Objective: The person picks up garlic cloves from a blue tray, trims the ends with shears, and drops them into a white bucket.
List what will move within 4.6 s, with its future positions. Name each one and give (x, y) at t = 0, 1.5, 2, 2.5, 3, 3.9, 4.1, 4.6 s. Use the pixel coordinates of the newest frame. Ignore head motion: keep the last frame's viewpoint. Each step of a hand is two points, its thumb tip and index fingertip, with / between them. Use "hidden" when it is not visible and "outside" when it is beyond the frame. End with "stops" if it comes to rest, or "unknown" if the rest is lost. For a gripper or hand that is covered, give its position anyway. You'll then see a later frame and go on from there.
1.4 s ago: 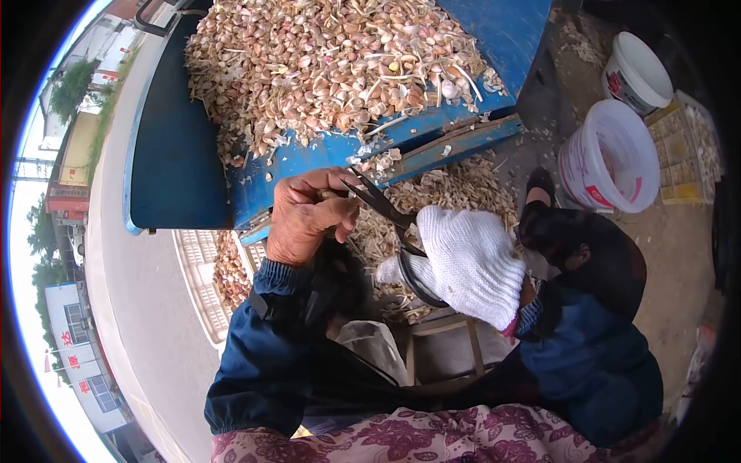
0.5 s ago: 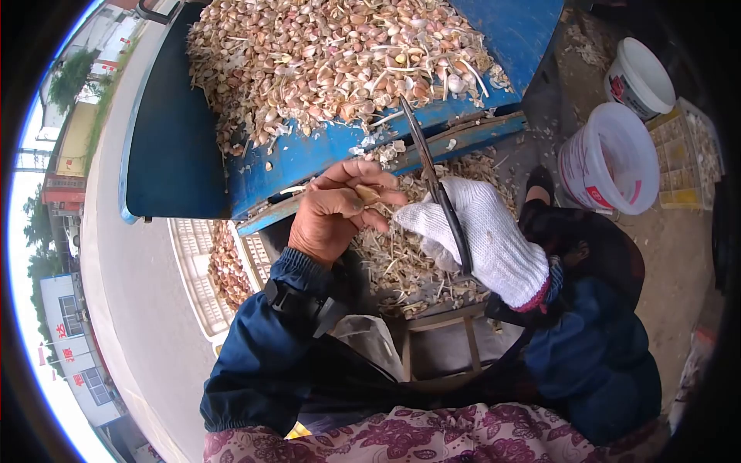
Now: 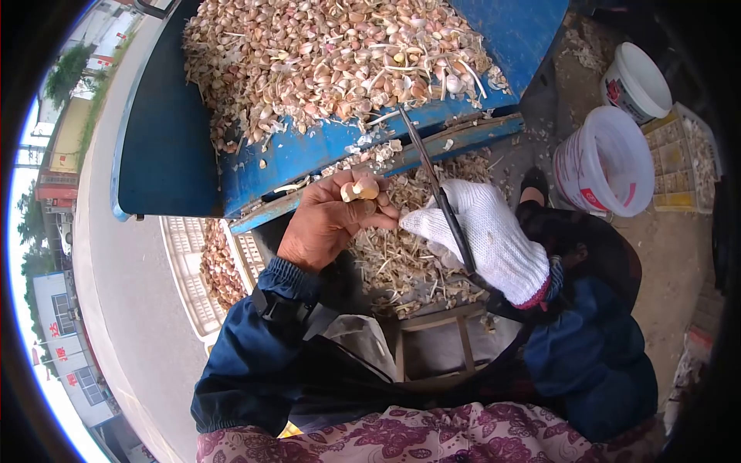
black metal shears: (441, 198) (430, 226) (425, 215) (430, 193) (437, 189) (417, 187) (413, 187) (400, 204)
garlic clove: (364, 189) (371, 205) (318, 196) hidden hidden hidden hidden hidden
left hand: (368, 215)/(383, 183) (385, 221)/(376, 197) (323, 202)/(322, 189) (254, 121)/(252, 116) (276, 131)/(274, 123) (296, 140)/(289, 133) (305, 137)/(297, 126) (319, 143)/(315, 141)
right hand: (416, 224)/(440, 226) (393, 260)/(440, 244) (385, 247)/(434, 232) (396, 222)/(437, 216) (397, 224)/(451, 218) (395, 218)/(426, 207) (394, 218)/(429, 210) (379, 232)/(427, 228)

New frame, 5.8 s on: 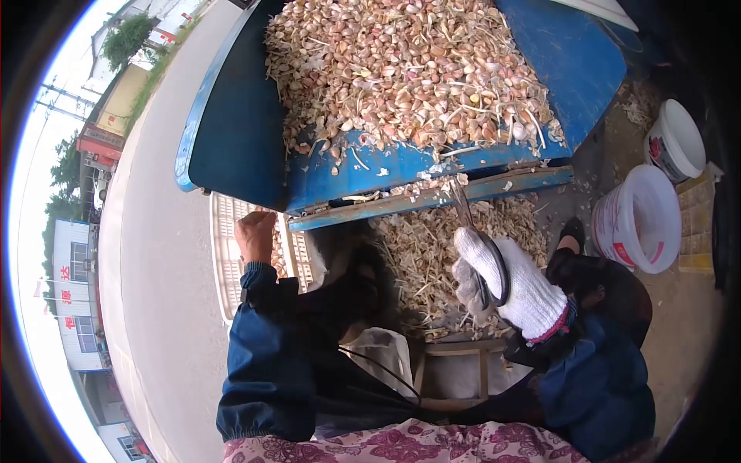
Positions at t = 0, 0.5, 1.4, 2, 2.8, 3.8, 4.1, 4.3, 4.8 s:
garlic clove: hidden hidden hidden (361, 151) (422, 177) hidden hidden hidden hidden
left hand: (271, 212)/(262, 212) (340, 155)/(334, 153) (359, 136)/(360, 133) (361, 155)/(366, 148) (418, 170)/(417, 171) (316, 145)/(318, 149) (332, 145)/(326, 141) (333, 148)/(325, 145) (339, 140)/(325, 143)
right hand: (465, 230)/(471, 274) (455, 238)/(465, 274) (453, 256)/(473, 273) (449, 263)/(480, 278) (445, 266)/(482, 263) (454, 235)/(465, 273) (448, 239)/(448, 266) (447, 247)/(452, 280) (446, 256)/(465, 281)

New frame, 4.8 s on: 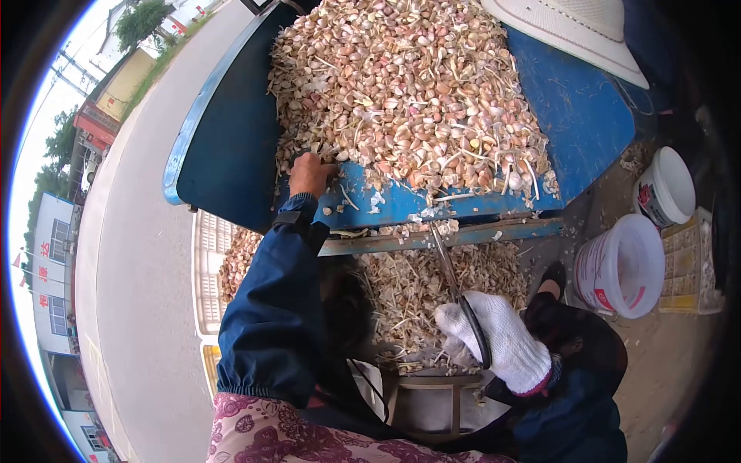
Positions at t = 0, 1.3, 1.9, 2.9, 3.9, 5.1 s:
black metal shears: (455, 289) (444, 290) (455, 301) (475, 301) (448, 270) (477, 296)
garlic clove: hidden (400, 245) (366, 210) hidden hidden hidden
left hand: (333, 169)/(318, 171) (403, 256)/(415, 218) (363, 207)/(371, 197) (348, 172)/(346, 162) (405, 296)/(413, 277) (204, 355)/(198, 352)
right hand: (435, 312)/(449, 334) (426, 331)/(468, 312) (444, 311)/(445, 333) (456, 316)/(454, 331) (419, 307)/(445, 295) (465, 318)/(491, 310)

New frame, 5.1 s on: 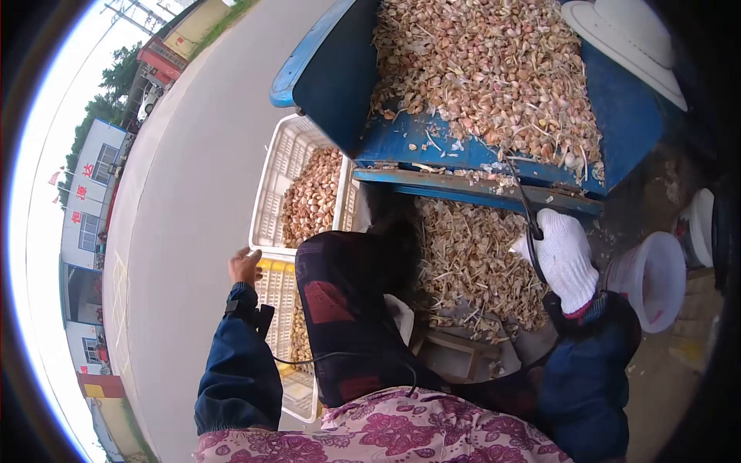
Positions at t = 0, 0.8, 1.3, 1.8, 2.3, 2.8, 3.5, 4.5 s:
black metal shears: (531, 222) (511, 214) (511, 221) (510, 236) (504, 248) (512, 245) (520, 237) (517, 220)
garlic clove: hidden hidden (465, 172) (481, 194) hidden hidden hidden hidden
left hand: (259, 253)/(252, 252) (399, 111)/(390, 114) (468, 173)/(467, 165) (486, 203)/(482, 192) (410, 102)/(411, 102) (431, 120)/(430, 117) (436, 125)/(431, 123) (494, 188)/(491, 178)
right hand: (520, 239)/(540, 238) (493, 236)/(527, 235) (495, 250)/(530, 245) (501, 248)/(522, 256) (490, 254)/(500, 280) (495, 257)/(517, 271) (501, 246)/(525, 261) (504, 240)/(535, 244)

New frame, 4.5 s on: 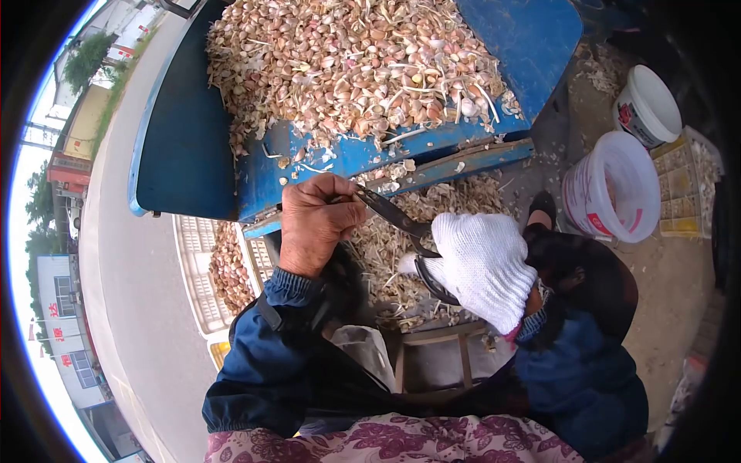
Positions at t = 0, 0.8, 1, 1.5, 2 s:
black metal shears: (416, 231) (400, 207) (418, 217) (425, 229) (413, 228)
garlic clove: hidden (279, 164) (279, 164) (294, 161) (311, 158)
left hand: (368, 208)/(360, 197) (363, 216)/(365, 209) (318, 193)/(316, 195) (306, 154)/(301, 150) (308, 158)/(314, 159)
right hand: (407, 267)/(454, 248) (377, 243)/(395, 231) (387, 251)/(415, 255) (397, 257)/(433, 251) (384, 254)/(435, 249)

